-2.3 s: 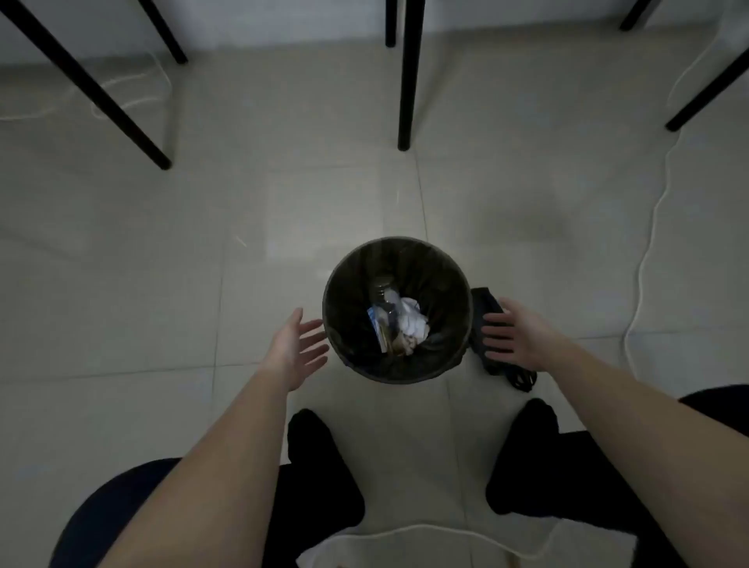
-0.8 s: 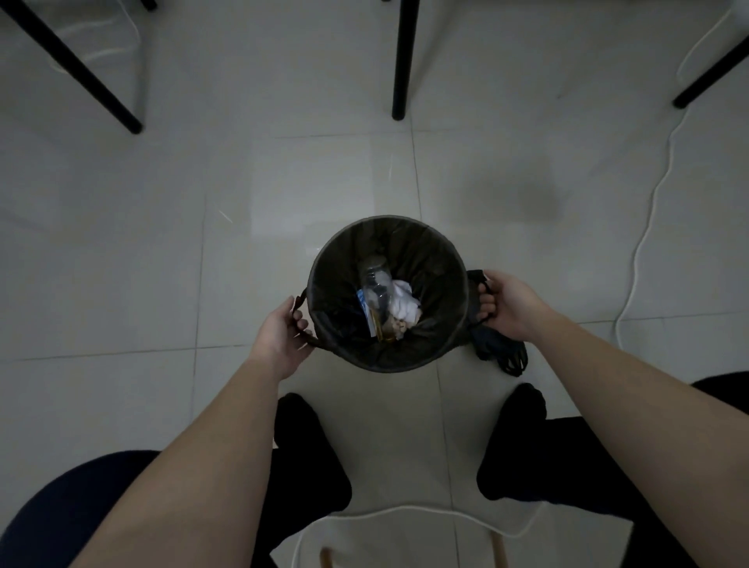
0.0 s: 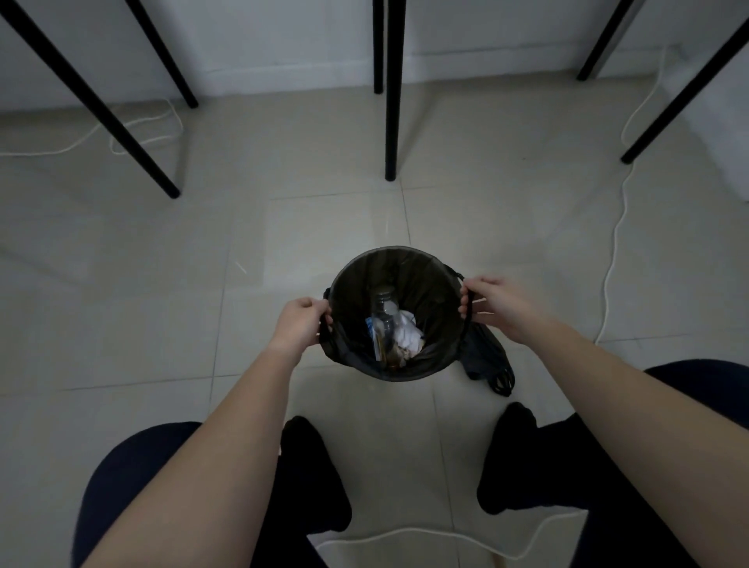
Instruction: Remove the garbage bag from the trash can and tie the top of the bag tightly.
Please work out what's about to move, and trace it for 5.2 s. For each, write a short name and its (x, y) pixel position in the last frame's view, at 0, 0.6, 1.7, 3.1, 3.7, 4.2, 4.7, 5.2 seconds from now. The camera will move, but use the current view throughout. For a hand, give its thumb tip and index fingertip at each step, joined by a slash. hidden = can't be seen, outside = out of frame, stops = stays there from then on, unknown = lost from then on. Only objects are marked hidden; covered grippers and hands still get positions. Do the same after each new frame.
filled black garbage bag: (396, 314) (390, 317) (396, 284) (400, 285) (405, 269) (408, 286) (408, 299) (417, 301)
left hand: (325, 308)/(329, 314) (324, 274)/(320, 283) (357, 187)/(360, 206) (340, 168)/(335, 218) (343, 161)/(353, 212) (342, 177)/(346, 193) (396, 210)/(413, 225) (410, 232)/(415, 253)
right hand: (464, 284)/(462, 293) (469, 263)/(473, 269) (453, 205)/(461, 220) (451, 181)/(452, 217) (464, 165)/(464, 200) (456, 188)/(447, 189) (426, 218)/(411, 233) (426, 205)/(445, 222)

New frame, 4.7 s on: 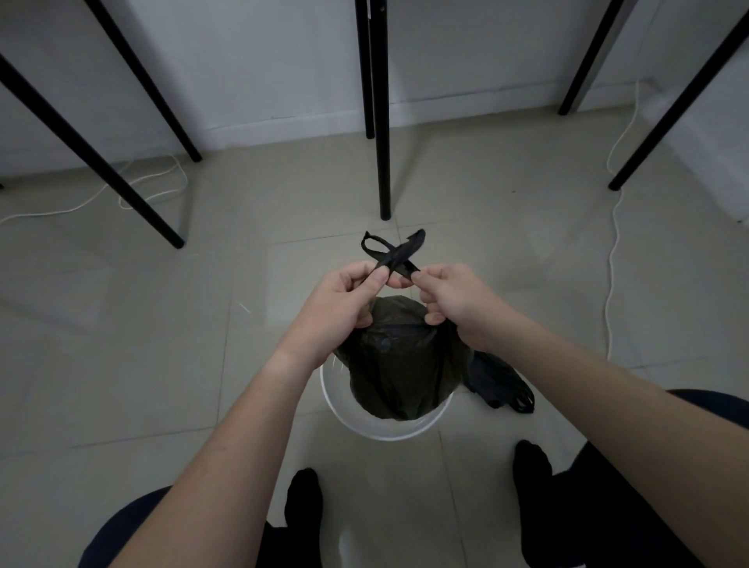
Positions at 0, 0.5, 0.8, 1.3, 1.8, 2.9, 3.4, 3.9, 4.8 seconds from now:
filled black garbage bag: (401, 355) (410, 356) (406, 345) (386, 331) (387, 341) (398, 309) (370, 328) (392, 316) (415, 330)
left hand: (384, 272)/(401, 286) (399, 290)/(405, 310) (382, 279)/(372, 308) (337, 250)/(335, 265) (361, 258)/(385, 285) (311, 248)/(326, 253) (297, 240)/(289, 257) (373, 312)/(365, 290) (341, 336)/(328, 318)
right hand: (415, 274)/(401, 288) (413, 263)/(432, 279) (435, 251)/(436, 255) (419, 257)/(423, 273) (411, 253)/(393, 251) (451, 229)/(458, 243) (437, 266)/(454, 279) (439, 275)/(445, 286) (433, 298)/(429, 293)

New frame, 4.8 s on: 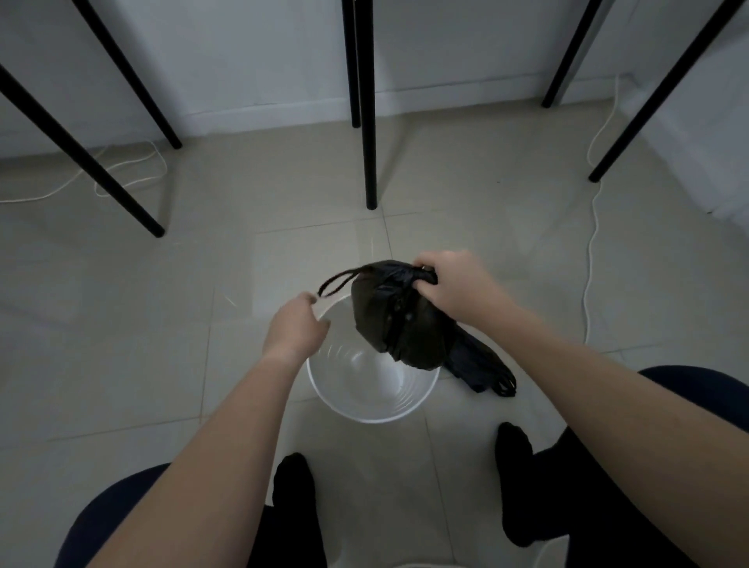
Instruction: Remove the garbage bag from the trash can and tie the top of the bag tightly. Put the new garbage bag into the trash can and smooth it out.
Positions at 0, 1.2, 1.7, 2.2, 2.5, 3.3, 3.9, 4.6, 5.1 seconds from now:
filled black garbage bag: (400, 314) (491, 331) (493, 335) (498, 321) stops
empty black garbage bag: (476, 360) (476, 360) (476, 360) (476, 360) (476, 360) (441, 313) (449, 226) (313, 271) (317, 196)
left hand: (326, 320)/(314, 303) (323, 369)/(324, 356) (318, 366)/(319, 355) (318, 362)/(319, 353) (314, 357)/(313, 349) (314, 355)/(314, 342) (328, 368)/(329, 355) (278, 252)/(319, 273) (341, 268)/(337, 255)
right hand: (417, 279)/(413, 275) (510, 325)/(509, 319) (516, 328)/(521, 320) (448, 337)/(452, 326) (437, 366)/(450, 345) (454, 367)/(446, 351) (469, 285)/(463, 263) (395, 311)/(364, 292) (398, 287)/(385, 278)

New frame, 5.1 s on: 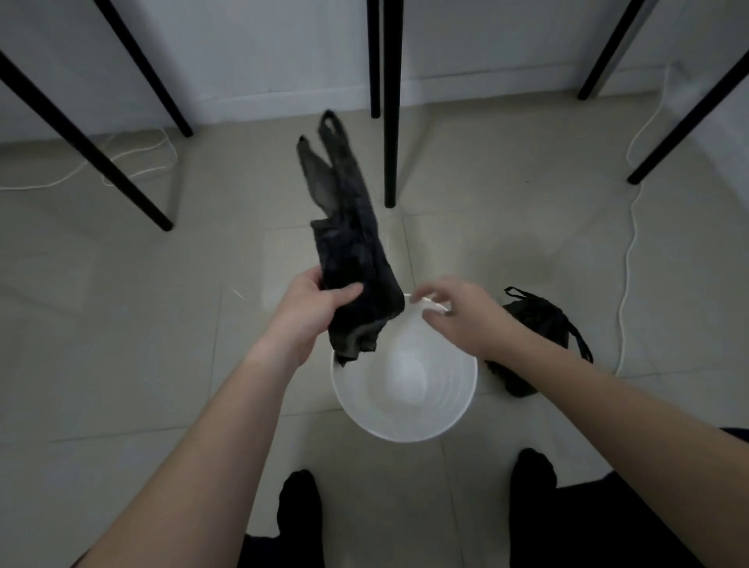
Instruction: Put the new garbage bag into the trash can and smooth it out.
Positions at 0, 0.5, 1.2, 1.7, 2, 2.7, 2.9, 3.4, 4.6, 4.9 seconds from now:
empty black garbage bag: (353, 260) (397, 268) (403, 287) (414, 291) (402, 302) (417, 360) (405, 355) (404, 349) (419, 354) (425, 357)
left hand: (362, 289)/(358, 272) (367, 314)/(377, 301) (362, 269)/(370, 256) (327, 290)/(335, 279) (296, 248)/(307, 262) (361, 310)/(335, 291) (362, 305)/(351, 292) (362, 321)/(376, 306) (388, 341)/(398, 322) (387, 334)/(404, 343)
right hand: (426, 312)/(412, 300) (418, 278)/(415, 257) (426, 278)/(424, 262) (461, 282)/(453, 271) (477, 290)/(474, 284) (407, 334)/(390, 322) (403, 323)/(386, 315) (443, 316)/(414, 310) (461, 329)/(420, 327) (456, 322)/(422, 332)

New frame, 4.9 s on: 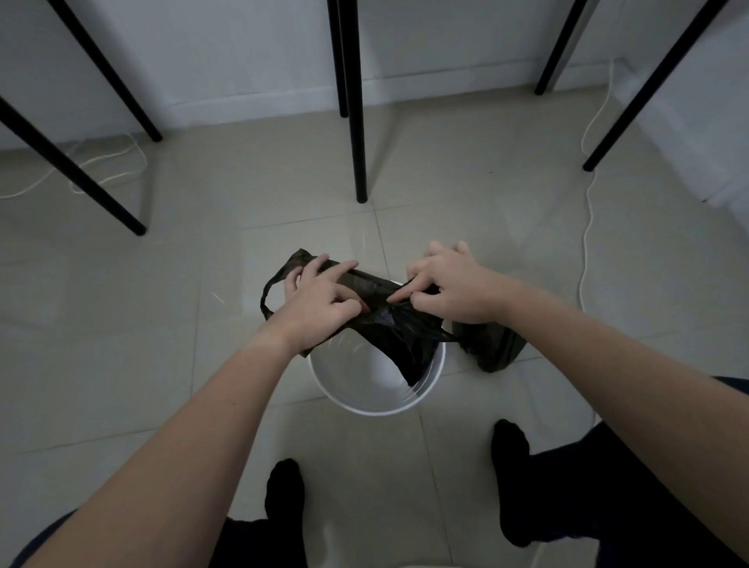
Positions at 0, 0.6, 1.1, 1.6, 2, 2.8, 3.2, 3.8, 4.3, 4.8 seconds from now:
empty black garbage bag: (383, 319) (379, 345) (375, 321) (376, 309) (376, 316) (380, 322) (379, 334) (382, 358) (386, 348) (383, 360)
left hand: (353, 308)/(370, 316) (335, 328)/(365, 314) (317, 310)/(350, 297) (319, 300)/(342, 281) (308, 316)/(328, 305) (300, 361)/(303, 364) (298, 380)/(315, 378) (319, 391)/(330, 392) (315, 390)/(322, 399) (329, 401)/(327, 406)
right hand: (412, 290)/(384, 303) (447, 328)/(418, 309) (437, 301)/(421, 302) (424, 289)/(402, 278) (436, 306)/(412, 306) (455, 346)/(450, 337) (452, 356)/(446, 344) (452, 362)/(434, 364) (452, 358)/(434, 365) (444, 380)/(421, 377)

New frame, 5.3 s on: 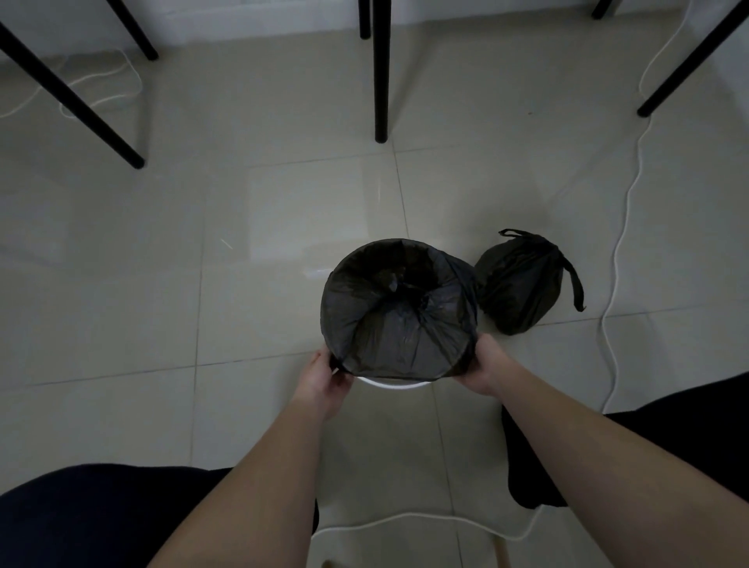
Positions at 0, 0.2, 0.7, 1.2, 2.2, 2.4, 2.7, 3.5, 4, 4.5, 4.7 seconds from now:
empty black garbage bag: (399, 310) (401, 312) (399, 318) (400, 323) (403, 315) (402, 313) (405, 314) (402, 322) (401, 326) (401, 332) (400, 334)
left hand: (339, 345)/(342, 348) (330, 345)/(343, 349) (345, 381)/(353, 378) (335, 375)/(339, 362) (333, 338)/(347, 337) (338, 342)/(352, 339) (324, 311)/(340, 321) (322, 330)/(327, 342) (344, 383)/(354, 389) (347, 407)/(359, 401) (346, 412)/(355, 402)
right hand: (462, 332)/(438, 331) (481, 325)/(452, 333) (495, 339)/(455, 354) (496, 331)/(445, 346) (483, 307)/(455, 322) (477, 299)/(450, 323) (471, 278)/(466, 292) (488, 299)/(490, 304) (474, 362)/(477, 368) (471, 384)/(459, 380) (472, 389)/(455, 385)

